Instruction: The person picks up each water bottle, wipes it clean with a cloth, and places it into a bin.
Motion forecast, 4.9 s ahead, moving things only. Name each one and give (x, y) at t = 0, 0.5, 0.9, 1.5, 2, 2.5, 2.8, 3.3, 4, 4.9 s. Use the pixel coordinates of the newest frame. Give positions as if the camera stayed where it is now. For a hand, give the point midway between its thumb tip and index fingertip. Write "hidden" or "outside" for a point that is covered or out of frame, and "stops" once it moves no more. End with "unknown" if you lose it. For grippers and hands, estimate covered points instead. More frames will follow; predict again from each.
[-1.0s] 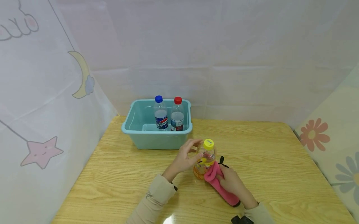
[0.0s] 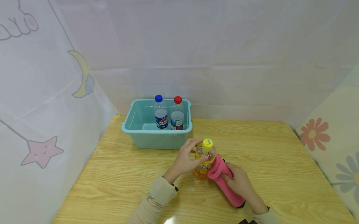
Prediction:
pink cloth with black trim: (225, 181) (228, 170) (229, 168) (226, 169) (223, 173) (220, 180) (219, 182) (220, 184) (227, 169) (223, 155)
right hand: (225, 172) (231, 163) (231, 159) (226, 160) (223, 162) (219, 166) (217, 169) (217, 171) (232, 163) (230, 154)

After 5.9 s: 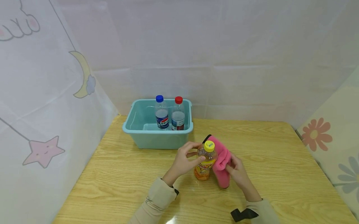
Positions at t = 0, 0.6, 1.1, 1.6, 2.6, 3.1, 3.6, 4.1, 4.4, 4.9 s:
pink cloth with black trim: (220, 161) (220, 170) (220, 178) (219, 180) (226, 161) (225, 150) (222, 149) (220, 152) (220, 153) (218, 157)
right hand: (227, 159) (222, 161) (220, 166) (219, 168) (234, 158) (233, 150) (230, 149) (228, 150) (227, 151) (224, 153)

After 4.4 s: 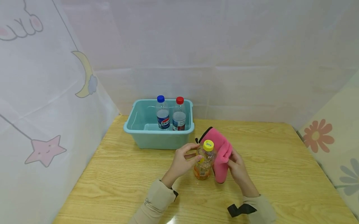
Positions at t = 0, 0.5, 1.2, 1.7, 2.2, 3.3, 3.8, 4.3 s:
pink cloth with black trim: (220, 154) (219, 158) (217, 164) (219, 165) (222, 154) (219, 156) (216, 165) (222, 166)
right hand: (228, 152) (225, 154) (223, 158) (225, 161) (232, 153) (227, 154) (221, 157) (229, 161)

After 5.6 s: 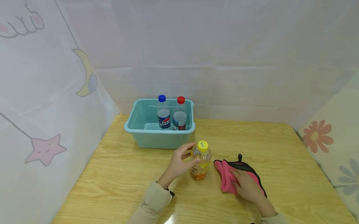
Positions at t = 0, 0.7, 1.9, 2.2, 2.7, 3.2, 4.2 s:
yellow-capped plastic bottle: (200, 161) (184, 161) (169, 152) (165, 147) (161, 130) (146, 107) (142, 94)
left hand: (201, 152) (184, 153) (167, 145) (162, 138) (154, 120) (139, 95) (139, 80)
right hand: (235, 177) (220, 155) (195, 125) stops

